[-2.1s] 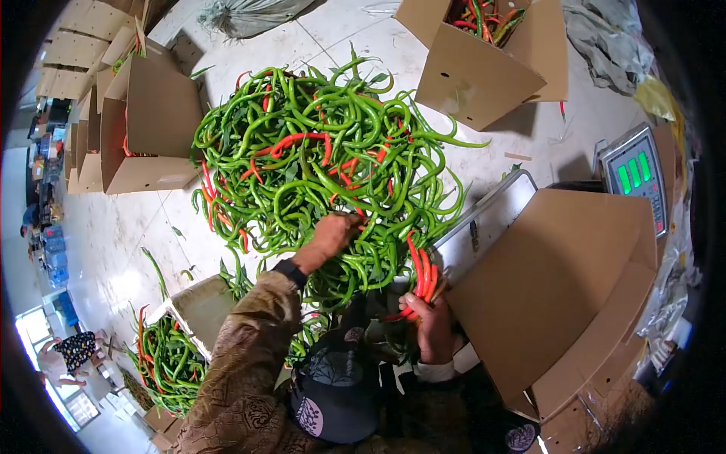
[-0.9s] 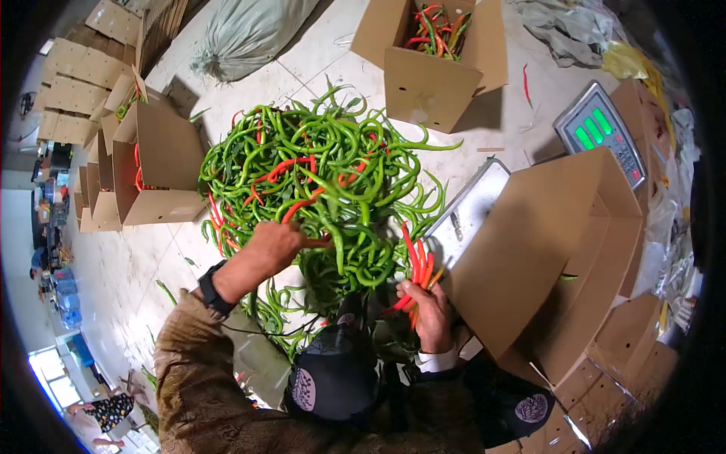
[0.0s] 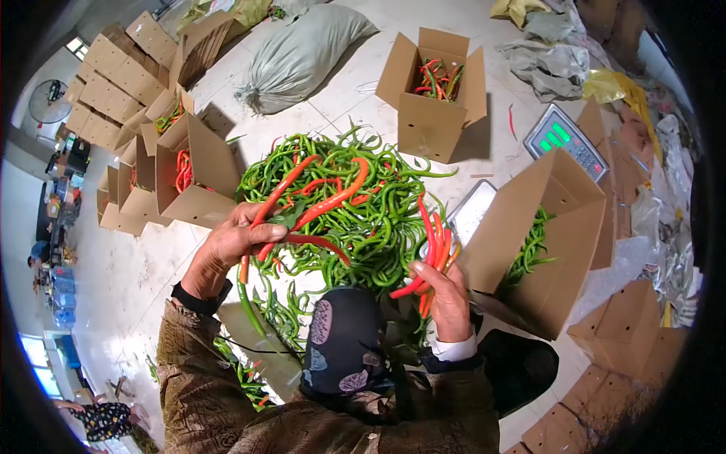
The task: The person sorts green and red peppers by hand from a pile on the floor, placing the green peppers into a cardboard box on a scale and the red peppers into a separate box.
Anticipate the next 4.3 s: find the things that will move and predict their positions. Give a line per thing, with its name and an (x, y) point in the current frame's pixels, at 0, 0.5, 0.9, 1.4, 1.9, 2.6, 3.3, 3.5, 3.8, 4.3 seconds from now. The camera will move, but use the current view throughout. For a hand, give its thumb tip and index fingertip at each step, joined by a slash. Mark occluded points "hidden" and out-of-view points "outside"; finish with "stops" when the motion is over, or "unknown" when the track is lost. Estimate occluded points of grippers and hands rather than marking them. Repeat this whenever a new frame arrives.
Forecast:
bunch of red peppers: (434, 255) (468, 265) (420, 308) (424, 346) (431, 350) (434, 355) (426, 311) (420, 301) (364, 228) (398, 57)
long hooked orange-red pepper: (332, 202) (432, 294) (404, 299) (418, 350) (434, 342) (447, 357) (453, 324) (468, 317) (434, 231) hidden
slender curved red pepper: (269, 204) (361, 286) (385, 335) (383, 320) (362, 298) (218, 329) hidden hidden hidden hidden
curved green pepper: (248, 309) (335, 395) (378, 422) (370, 416) (391, 385) (430, 357) (435, 318) (436, 319) (439, 321) hidden
left hand: (287, 230)/(286, 232) (383, 310)/(382, 311) (401, 348)/(405, 349) (390, 338)/(395, 345) (372, 312)/(391, 297) (245, 347)/(252, 333) (427, 380)/(413, 325) (441, 348)/(444, 301) (402, 270)/(410, 241) (433, 37)/(430, 46)
right hand: (423, 264)/(421, 254) (460, 298)/(462, 274) (415, 343)/(410, 326) (414, 381)/(411, 362) (420, 379)/(421, 363) (431, 395)/(426, 369) (428, 350)/(424, 321) (458, 348)/(438, 321) (523, 345)/(514, 330) (452, 311)/(439, 301)

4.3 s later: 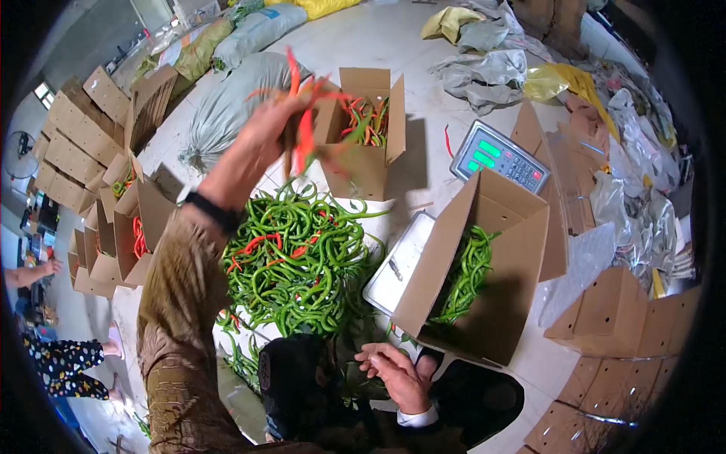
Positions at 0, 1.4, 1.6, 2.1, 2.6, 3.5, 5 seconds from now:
bunch of red peppers: (301, 113) (363, 120) stops
bunch of long red peppers: hidden (313, 245) (311, 254) (292, 268) (351, 287) (341, 300) (329, 291)
left hand: (307, 97)/(311, 104) (297, 258)/(295, 248) (297, 267)/(296, 255) (279, 285)/(276, 275) (275, 287)/(271, 280) (240, 344)/(245, 341) (272, 342)/(276, 345)
right hand: (377, 356)/(365, 348) (341, 304)/(336, 304) (341, 305)/(336, 305) (326, 306)/(323, 307) (340, 284)/(337, 285) (327, 308)/(325, 309) (316, 295)/(316, 295)

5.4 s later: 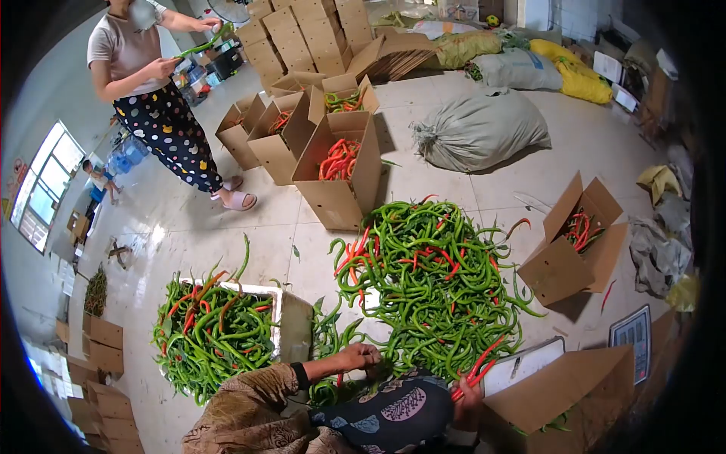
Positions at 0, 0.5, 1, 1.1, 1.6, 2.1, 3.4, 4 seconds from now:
bunch of long red peppers: (476, 372) (476, 389) (473, 410) (477, 411) (479, 443) hidden (481, 424) (477, 421)
left hand: (374, 359)/(378, 361) (346, 296)/(350, 293) (341, 122)/(344, 61) (407, 133)/(440, 90) outside/(563, 442) (547, 446)/(561, 435) (482, 371)/(495, 350) (393, 366)/(409, 354)
right hand: (467, 377)/(464, 374) (462, 392)/(463, 391) (460, 412)/(460, 406) (463, 416)/(462, 408) (471, 442)/(468, 435) (465, 443)/(473, 432) (469, 427)/(470, 418) (468, 420)/(473, 408)

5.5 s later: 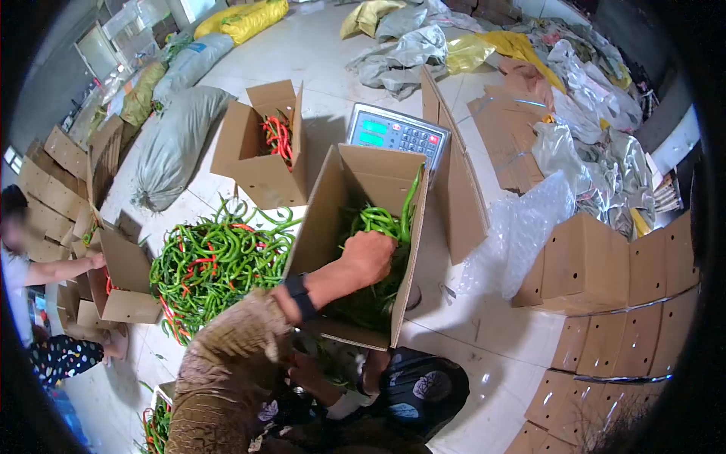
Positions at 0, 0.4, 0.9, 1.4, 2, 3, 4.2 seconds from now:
bunch of long red peppers: hidden (288, 354) (302, 404) (217, 373) (254, 336) (412, 326) (342, 362)
long wavy green pepper: (407, 207) (231, 246) (137, 296) (133, 311) (204, 290) (380, 247) hidden
left hand: (379, 261)/(380, 254) (221, 308)/(242, 294) (158, 332)/(166, 316) (181, 383)/(169, 367) (143, 386)/(117, 352) (235, 414)/(238, 397) (208, 365)/(212, 359)
right hand: (281, 363)/(284, 353) (285, 366)/(284, 359) (269, 404)/(265, 397) (197, 375)/(198, 359) (237, 334)/(232, 327) (387, 293)/(386, 294) (332, 361)/(331, 349)

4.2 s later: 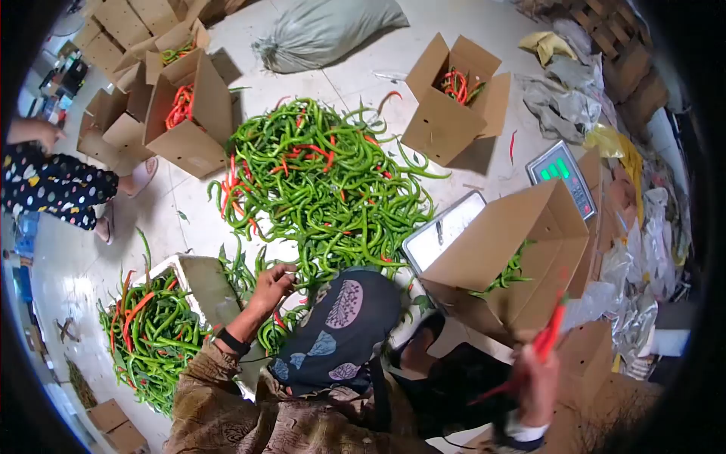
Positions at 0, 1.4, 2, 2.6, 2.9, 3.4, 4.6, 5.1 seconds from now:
bunch of long red peppers: (542, 344) (402, 252) (414, 257) (408, 262) (412, 257) (414, 227) (426, 263) (398, 245)
handful of green and red peppers: hidden hidden hidden (358, 192) (350, 179) (329, 190) hidden hidden
left hand: (293, 275)/(298, 270) (321, 197)/(323, 192) (353, 211)/(354, 208) (368, 194)/(370, 189) (350, 172)/(353, 163) (327, 173)/(331, 175) (355, 213)/(357, 209) (374, 218)/(378, 213)
right hand: (537, 341)/(527, 331) (391, 255)/(382, 252) (402, 255)/(398, 249) (395, 258)/(392, 259) (398, 252)/(396, 250) (393, 225)/(391, 223) (412, 255)/(414, 251) (384, 241)/(386, 237)

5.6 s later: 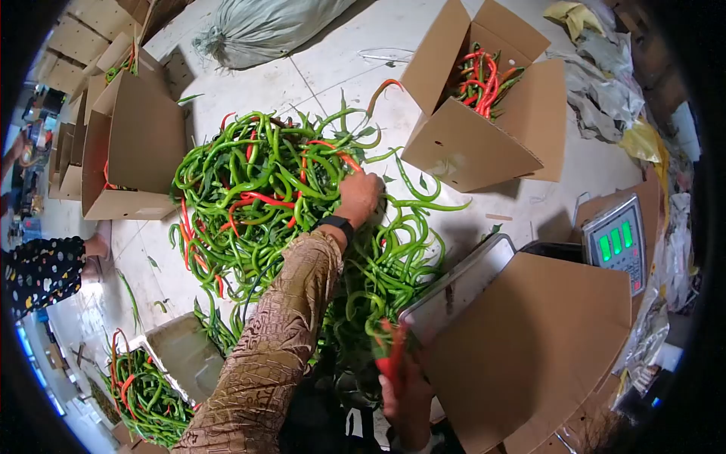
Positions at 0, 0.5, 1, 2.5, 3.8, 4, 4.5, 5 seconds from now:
bunch of long red peppers: (392, 358) (396, 348) (406, 356) (410, 379) (413, 380) (420, 374) (403, 377) (407, 401)
arched red pepper: (349, 161) (409, 332) (432, 352) (441, 380) hidden hidden hidden hidden
orange-red pepper: hidden hidden (298, 195) (278, 222) hidden hidden hidden hidden
bent red pepper: hidden hidden hidden hidden (293, 220) (302, 218) (259, 241) (167, 295)
left hand: (377, 184)/(371, 178) (367, 362)/(371, 350) (359, 265)/(358, 230) (264, 246)/(255, 241) (278, 247)/(277, 240) (280, 241)/(277, 239) (240, 253)/(235, 250) (205, 329)/(212, 307)
right hand: (389, 379)/(404, 351) (383, 357)/(400, 333) (389, 361)/(415, 335) (393, 382)/(405, 365) (405, 385)/(418, 358) (407, 380)/(424, 352) (388, 387)/(401, 362) (392, 410)/(406, 381)

